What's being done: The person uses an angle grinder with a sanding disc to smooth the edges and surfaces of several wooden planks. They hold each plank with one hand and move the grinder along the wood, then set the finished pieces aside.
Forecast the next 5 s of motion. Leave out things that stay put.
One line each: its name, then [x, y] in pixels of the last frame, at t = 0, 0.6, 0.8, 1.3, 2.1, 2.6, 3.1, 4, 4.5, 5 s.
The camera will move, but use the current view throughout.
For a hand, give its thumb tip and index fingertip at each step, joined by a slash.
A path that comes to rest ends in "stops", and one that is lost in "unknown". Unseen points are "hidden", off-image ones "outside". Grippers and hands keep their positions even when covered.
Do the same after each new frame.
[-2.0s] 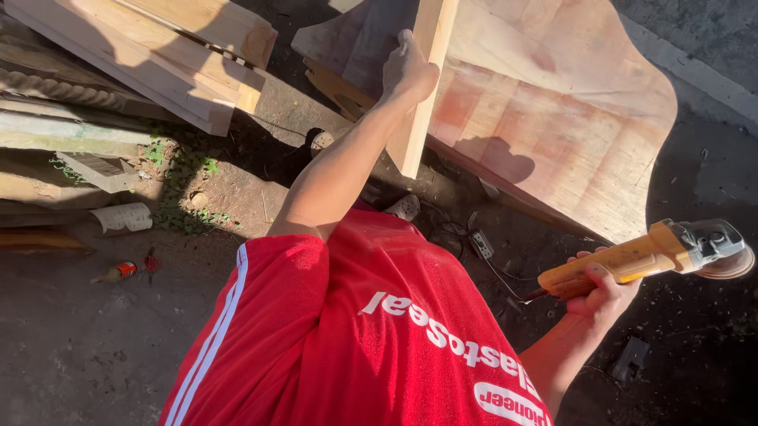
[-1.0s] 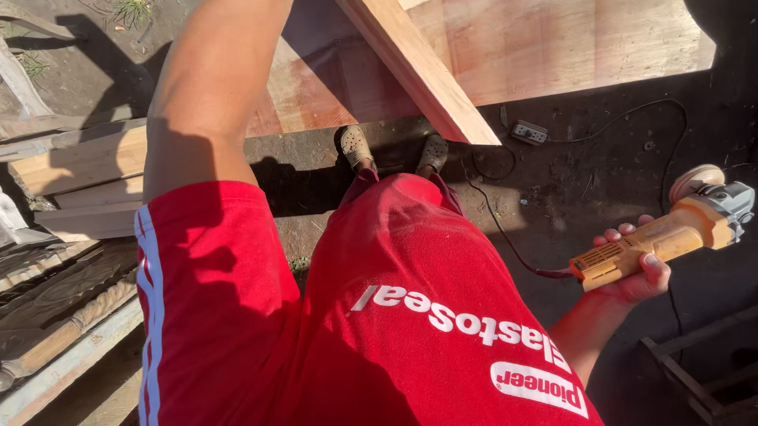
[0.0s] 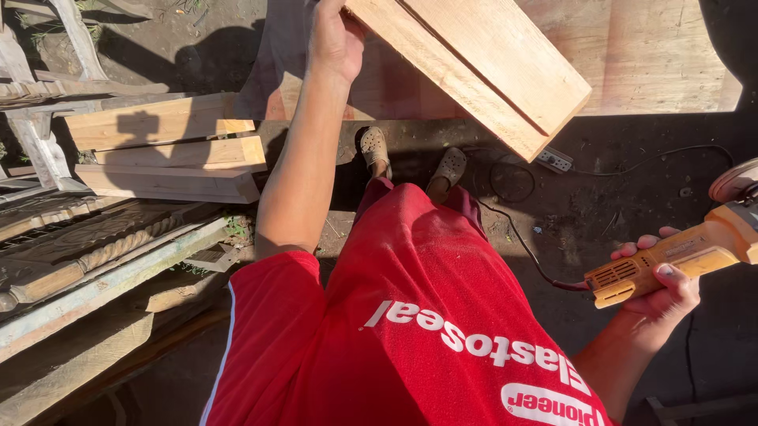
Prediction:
yellow angle grinder: [699, 248] [636, 157] [603, 136] [537, 173] [507, 184] [573, 177] [612, 173] [525, 178] [483, 186] [532, 183]
wooden plank marked 70: hidden [440, 96] [440, 96] [440, 96] [513, 98] [516, 98] [512, 102] [488, 99] [482, 100] [478, 110]
right hand: [662, 274]/[664, 242] [608, 189]/[600, 157] [580, 171]/[570, 138] [516, 216]/[521, 185] [493, 230]/[498, 196] [549, 217]/[555, 189] [580, 209]/[582, 184] [507, 220]/[513, 191] [471, 229]/[477, 194] [512, 220]/[520, 194]

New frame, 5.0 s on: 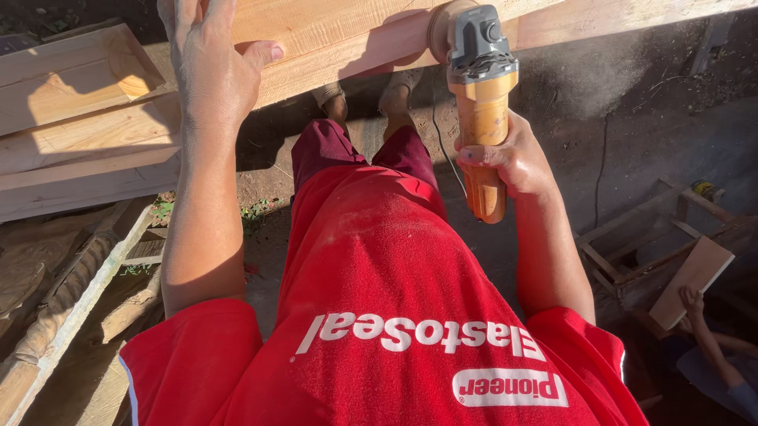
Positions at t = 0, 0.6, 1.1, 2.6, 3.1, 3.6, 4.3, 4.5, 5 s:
yellow angle grinder: [482, 106] [493, 102] [550, 79] [427, 63] [379, 83] [400, 69] [373, 91] [333, 103] [434, 62]
wooden plank marked 70: [409, 17] [406, 8] outside outside outside stops
left hand: [279, 55]/outside [326, 85]/outside [309, 78]/outside [280, 13]/[273, 43] [385, 105]/[395, 77] [407, 88]/[425, 70] [381, 119]/[400, 93] [341, 126]/[357, 99] [439, 78]/[453, 64]
right hand: [465, 157]/[469, 122] [476, 154]/[478, 112] [532, 128]/[534, 92] [434, 119]/[427, 81] [394, 135]/[379, 96] [400, 129]/[392, 101] [384, 154]/[369, 121] [363, 153]/[344, 121] [441, 116]/[428, 83]

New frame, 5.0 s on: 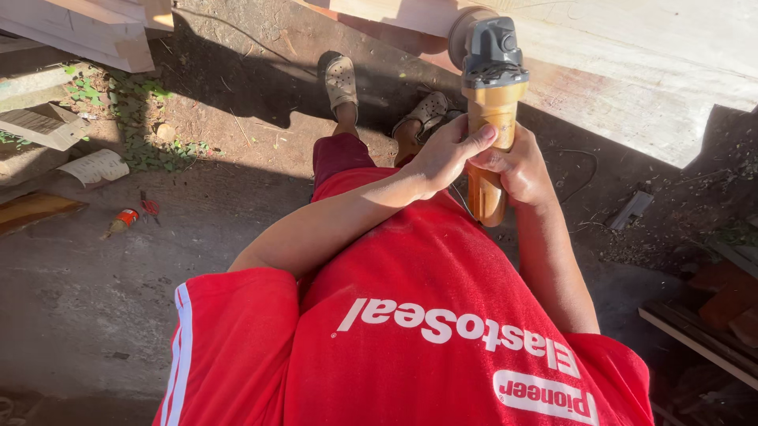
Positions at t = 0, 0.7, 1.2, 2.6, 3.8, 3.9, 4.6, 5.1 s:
yellow angle grinder: [491, 112] [416, 89] [505, 101] [427, 73] [469, 87] [487, 94] [501, 95] [418, 71]
left hand: [493, 126]/[500, 124] [412, 104]/[431, 97] [501, 115]/[510, 121] [424, 87]/[443, 85] [473, 106]/[480, 108] [487, 114]/[486, 119] [501, 109]/[501, 115] [418, 88]/[434, 93]
right hand: [476, 158]/[475, 126] [415, 141]/[409, 106] [486, 149]/[489, 114] [407, 121]/[410, 89] [449, 130]/[451, 98] [460, 133]/[462, 103] [480, 131]/[479, 101] [410, 124]/[411, 83]

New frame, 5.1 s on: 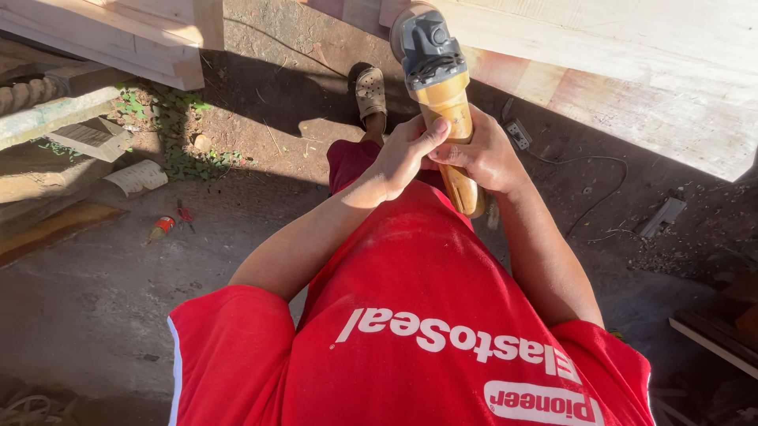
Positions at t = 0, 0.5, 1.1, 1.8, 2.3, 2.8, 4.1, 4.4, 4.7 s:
yellow angle grinder: [444, 104] [418, 91] [535, 109] [533, 124] [565, 137] [613, 98] [515, 74] [541, 83] [650, 119]
wooden plank marked 70: [598, 33] [598, 33] [598, 33] [598, 33] [575, 28] [657, 26] [636, 19] [623, 37] [598, 22]
left hand: [445, 121]/[461, 122] [419, 111]/[436, 113] [528, 126]/[534, 135] [493, 130]/[478, 111] [451, 10]/outside outside outside outside outside
right hand: [437, 156]/[438, 115] [416, 145]/[421, 111] [510, 152]/[518, 121] [513, 161]/[523, 128] [559, 161]/[555, 134] [576, 128]/[577, 112] [503, 118]/[505, 85] [523, 122]/[529, 97] [624, 141]/[625, 125]

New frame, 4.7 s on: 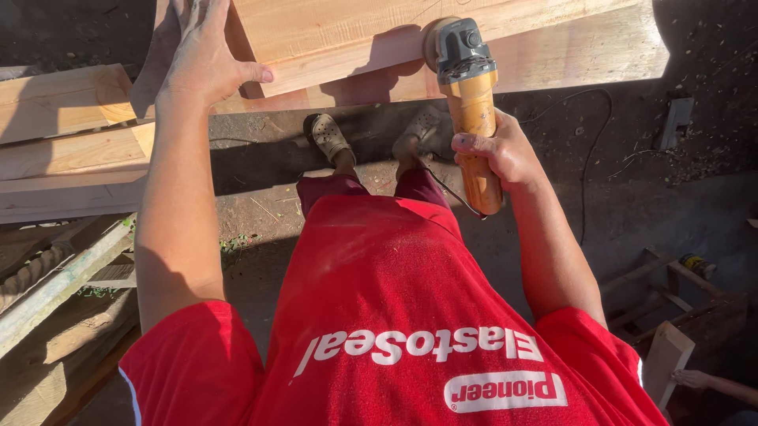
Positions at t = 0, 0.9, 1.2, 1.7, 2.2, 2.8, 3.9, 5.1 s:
yellow angle grinder: [470, 108] [499, 80] [626, 63] [562, 72] [605, 73] [531, 81] [453, 96] [464, 106]
wooden plank marked 70: [426, 18] outside [367, 2] [355, 4] [359, 5] [394, 5] [363, 20] [440, 18]
left hand: [269, 81]/outside [348, 36]/outside [347, 41]/outside [345, 47]/outside [342, 48]/outside [332, 35]/outside [321, 36]/outside [265, 13]/[256, 21]
right hand: [456, 140]/[459, 119] [488, 120]/[490, 94] [599, 87]/[598, 75] [549, 104]/[553, 87] [580, 106]/[582, 90] [513, 118]/[512, 98] [442, 134]/[445, 108] [453, 146]/[451, 118]

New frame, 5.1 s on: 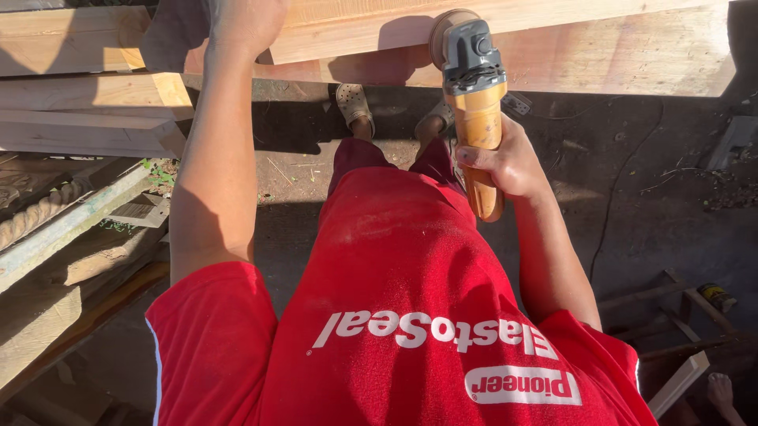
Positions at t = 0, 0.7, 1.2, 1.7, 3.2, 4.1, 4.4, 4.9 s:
yellow angle grinder: [476, 114] [467, 112] [420, 113] [548, 104] [739, 73] [366, 84] [436, 51] [379, 45]
wooden plank marked 70: [474, 12] outside [487, 17] [436, 4] outside outside outside outside
left hand: outside [297, 2]/[285, 9] [303, 9]/outside [301, 59]/outside [275, 57]/[194, 7] [313, 70]/[285, 13] [310, 81]/outside [318, 77]/outside
right hand: [458, 155]/[462, 125] [452, 151]/[454, 126] [409, 156]/[413, 116] [524, 141]/[530, 117] [706, 106]/[702, 88] [362, 131]/[364, 98] [420, 97]/[428, 78] [367, 77]/[372, 66]

